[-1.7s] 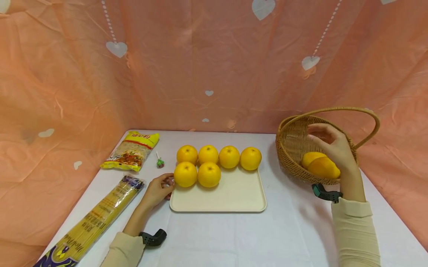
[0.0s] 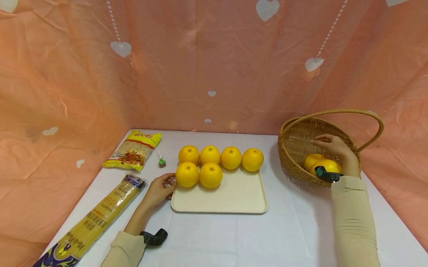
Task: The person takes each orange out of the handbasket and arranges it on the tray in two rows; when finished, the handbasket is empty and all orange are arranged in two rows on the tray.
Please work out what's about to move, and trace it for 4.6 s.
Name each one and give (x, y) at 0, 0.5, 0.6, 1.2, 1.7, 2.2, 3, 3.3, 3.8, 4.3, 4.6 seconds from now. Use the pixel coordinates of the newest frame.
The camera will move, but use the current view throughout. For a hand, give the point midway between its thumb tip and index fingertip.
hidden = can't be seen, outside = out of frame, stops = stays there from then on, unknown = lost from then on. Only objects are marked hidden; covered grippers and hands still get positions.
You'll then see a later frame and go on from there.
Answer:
orange: (314, 161) (314, 161) (311, 163) (314, 159) (318, 150) (316, 139) (313, 135) (307, 139) (292, 143) (260, 154) (246, 163)
right hand: (311, 140) (308, 155) (309, 156) (311, 156) (314, 147) (315, 138) (310, 131) (304, 135) (288, 141) (255, 154) (242, 162)

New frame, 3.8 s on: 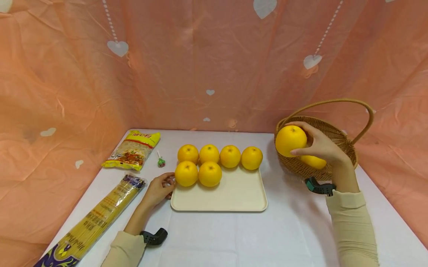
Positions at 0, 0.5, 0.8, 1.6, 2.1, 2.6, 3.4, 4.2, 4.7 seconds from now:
orange: (291, 141) (259, 152) (246, 162) (235, 174) (234, 174) stops
right hand: (286, 139) (254, 152) (241, 161) (232, 174) stops

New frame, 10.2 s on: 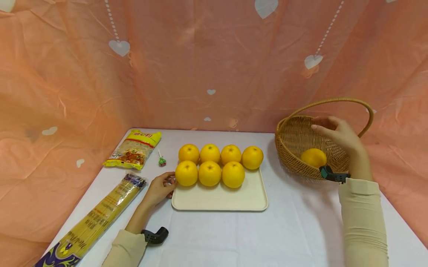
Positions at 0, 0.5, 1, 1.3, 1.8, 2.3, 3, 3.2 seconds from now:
orange: (314, 159) (314, 159) (314, 159) (313, 161) (313, 160) (312, 150) (314, 133) (317, 131)

